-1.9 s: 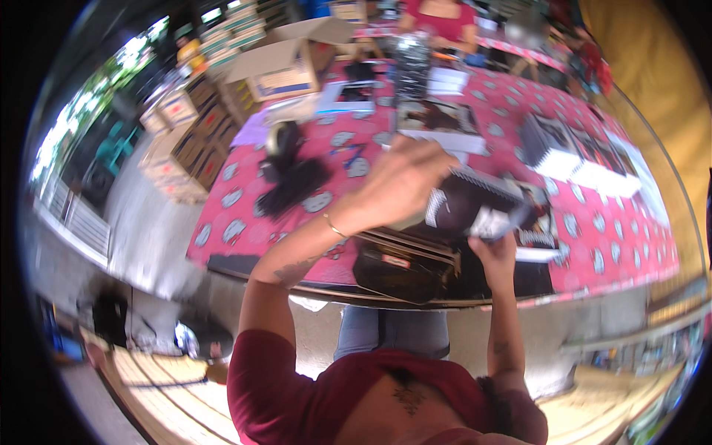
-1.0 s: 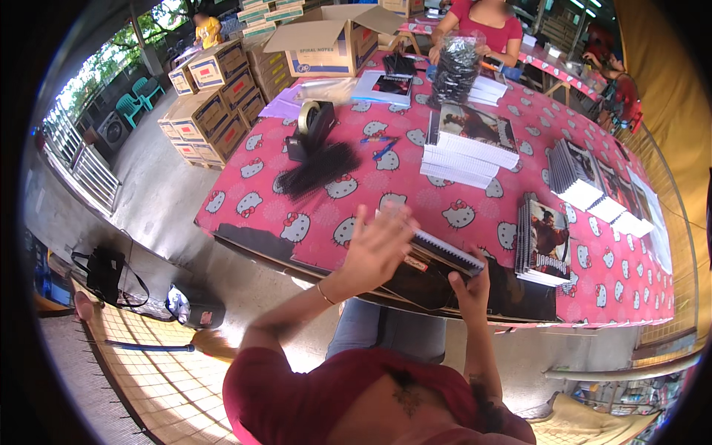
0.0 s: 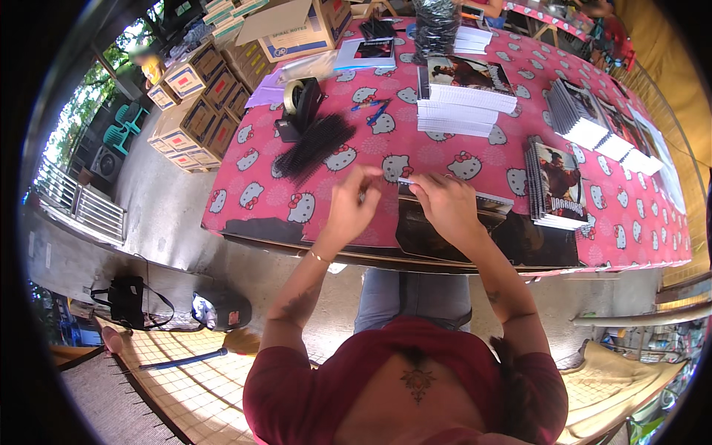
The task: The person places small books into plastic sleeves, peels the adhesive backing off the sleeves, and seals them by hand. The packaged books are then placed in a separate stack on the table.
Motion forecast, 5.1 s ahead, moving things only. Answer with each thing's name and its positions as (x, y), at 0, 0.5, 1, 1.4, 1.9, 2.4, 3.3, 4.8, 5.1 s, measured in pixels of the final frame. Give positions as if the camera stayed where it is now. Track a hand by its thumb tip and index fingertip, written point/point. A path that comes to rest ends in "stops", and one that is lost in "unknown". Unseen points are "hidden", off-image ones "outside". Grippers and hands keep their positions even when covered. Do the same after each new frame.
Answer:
black spiral binding coil: (358, 194) (361, 192) (358, 192) (368, 200) (358, 209) (364, 202) (369, 204) (371, 182) (372, 182)
left hand: (383, 181)/(383, 168) (392, 184)/(391, 177) (391, 178)/(386, 177) (403, 184)/(399, 180) (406, 182)/(399, 178) (403, 182)/(400, 178) (405, 177)/(400, 171) (411, 186)/(407, 178) (412, 188)/(410, 176)
right hand: (414, 188)/(417, 181) (415, 185)/(415, 178) (414, 185)/(415, 179) (420, 185)/(421, 178) (417, 182)/(416, 172) (415, 179)/(416, 172) (414, 180)/(416, 176) (435, 192)/(431, 173) (441, 186)/(437, 178)

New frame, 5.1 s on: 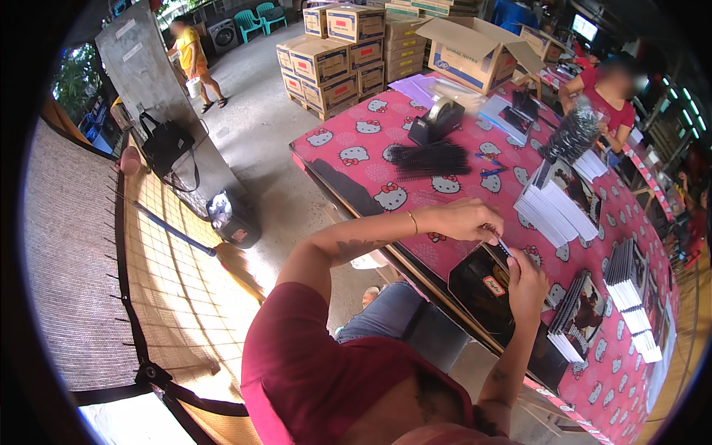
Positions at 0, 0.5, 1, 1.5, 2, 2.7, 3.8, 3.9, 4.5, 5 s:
Warriors notebook: (515, 265) (521, 271) (517, 272) (518, 276) (522, 276) (560, 271) (508, 278) (502, 273) (495, 267) (486, 258)
black spiral binding coil: (467, 219) (469, 225) (471, 227) (481, 229) (483, 229) (545, 245) (493, 240) (489, 242) (495, 248) (498, 249)
left hand: (491, 245)/(494, 235) (494, 247)/(495, 238) (489, 278)/(499, 236) (491, 279)/(505, 236) (493, 289)/(513, 251) (534, 292)/(564, 250) (498, 290)/(516, 261) (488, 300)/(511, 264) (497, 296)/(520, 256) (498, 306)/(522, 271)
right hand: (512, 259)/(513, 251) (510, 262)/(511, 255) (507, 258)/(510, 255) (515, 277)/(518, 265) (516, 274)/(525, 257) unknown

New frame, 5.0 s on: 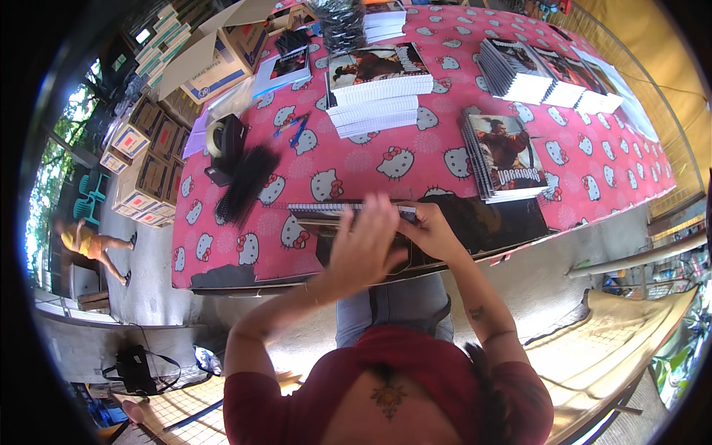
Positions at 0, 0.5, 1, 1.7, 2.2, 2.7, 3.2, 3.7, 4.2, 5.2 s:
Warriors notebook: (352, 214) (353, 211) (355, 210) (513, 120) (516, 152) stops
Warriors notebook: (377, 65) (377, 65) (377, 65) (377, 65) (382, 63) (398, 166) (371, 209) (381, 204) stops
black spiral binding coil: (343, 206) (351, 206) (354, 206) (555, 113) hidden hidden hidden hidden hidden hidden
left hand: (401, 244)/(385, 197) (405, 235)/(393, 195) (400, 213)/(397, 205) (367, 155)/(361, 120) (378, 83)/(381, 69) (358, 134)/(369, 122) (346, 208)/(357, 189) (268, 174)/(261, 167) (310, 202)/(307, 188) (325, 208)/(322, 198)
right hand: (393, 219)/(387, 205) (393, 223)/(393, 209) (417, 208)/(415, 204) (537, 143)/(543, 122) (531, 155)/(545, 144) (426, 198)/(435, 165) (400, 226)/(411, 192) (408, 213)/(415, 189) (338, 211)/(335, 195) (343, 198)/(341, 184)

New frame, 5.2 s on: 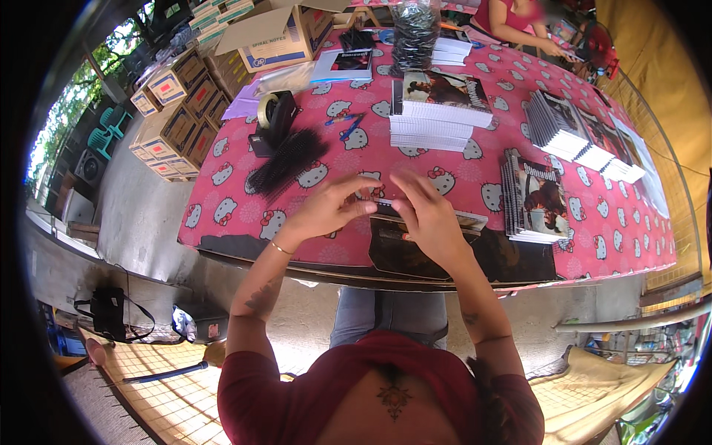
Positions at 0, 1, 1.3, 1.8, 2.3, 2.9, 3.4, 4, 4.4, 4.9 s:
Warriors notebook: (432, 216) (429, 213) (430, 212) (426, 213) (425, 219) (421, 220) (401, 220) stops
black spiral binding coil: (339, 202) (344, 197) (351, 196) (361, 203) (379, 204) (388, 205) (388, 210) (398, 205) (403, 211) (404, 211)
left hand: (373, 205)/(372, 195) (401, 220)/(378, 175) (406, 222)/(383, 175) (411, 241)/(401, 191) (420, 258)/(414, 209) (426, 245)/(421, 206) (428, 242)/(422, 192) (438, 253)/(436, 201) (442, 248)/(441, 205) (439, 228)/(435, 224)
right hand: (397, 200)/(398, 187) (408, 205)/(411, 205) (413, 211)/(414, 204) (429, 219)/(423, 205) (426, 221)/(430, 201) (439, 231)/(444, 225) (425, 232)/(427, 221) (430, 237)/(424, 216) (433, 238)/(433, 216) (454, 230)/(459, 223)

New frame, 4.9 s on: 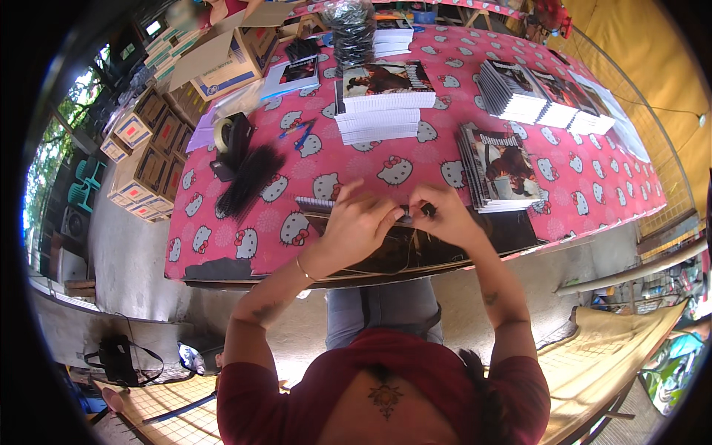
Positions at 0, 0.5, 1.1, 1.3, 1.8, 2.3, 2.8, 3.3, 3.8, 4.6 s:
Warriors notebook: (356, 211) (474, 136) (501, 164) stops
Warriors notebook: (386, 80) (386, 80) (385, 80) (387, 81) (403, 189) (361, 217) (392, 212) stops
black spiral binding coil: (356, 206) (485, 125) (476, 164) (476, 164) (476, 164) hidden hidden hidden hidden hidden
black spiral binding coil: hidden hidden hidden hidden hidden hidden hidden (294, 221) (297, 235) (296, 218)
left hand: (394, 215)/(390, 213) (371, 88)/(375, 75) (368, 91)/(372, 82) (375, 103)/(375, 93) (371, 161)/(377, 147) (324, 220)/(318, 194) (269, 179)/(265, 175) (317, 206)/(316, 194) (318, 221)/(315, 213) (331, 213)/(330, 206)
right hand: (411, 214)/(415, 207) (505, 181)/(501, 159) (458, 181)/(470, 150) (426, 196)/(432, 167) (423, 218)/(446, 194) (389, 235)/(403, 202) (417, 219)/(425, 200) (346, 214)/(343, 202) (342, 211)/(347, 207) (346, 218)/(346, 208)

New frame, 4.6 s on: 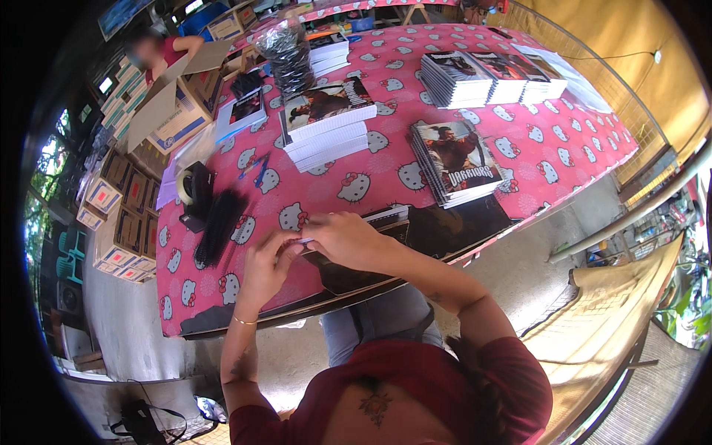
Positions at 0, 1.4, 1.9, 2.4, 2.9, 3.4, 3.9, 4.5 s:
Warriors notebook: (356, 227) (362, 224) (357, 227) (354, 232) (344, 237) (330, 243) (323, 240) (322, 242)
black spiral binding coil: (267, 256) (293, 238) (296, 238) (306, 239) (311, 237) (312, 240) (315, 233) (321, 237)
left hand: (298, 244)/(296, 237) (334, 232)/(296, 199) (352, 241)/(315, 203) (361, 261)/(340, 226) (365, 261)/(334, 222) (372, 268)/(348, 224) (379, 264)/(350, 217) (363, 236)/(359, 225)
right hand: (313, 245)/(311, 236) (355, 232)/(341, 221) (352, 232)/(339, 216) (388, 236)/(386, 191) (366, 233)/(366, 227) (359, 239)/(355, 229) (359, 245)/(351, 233) (378, 235)/(372, 225)

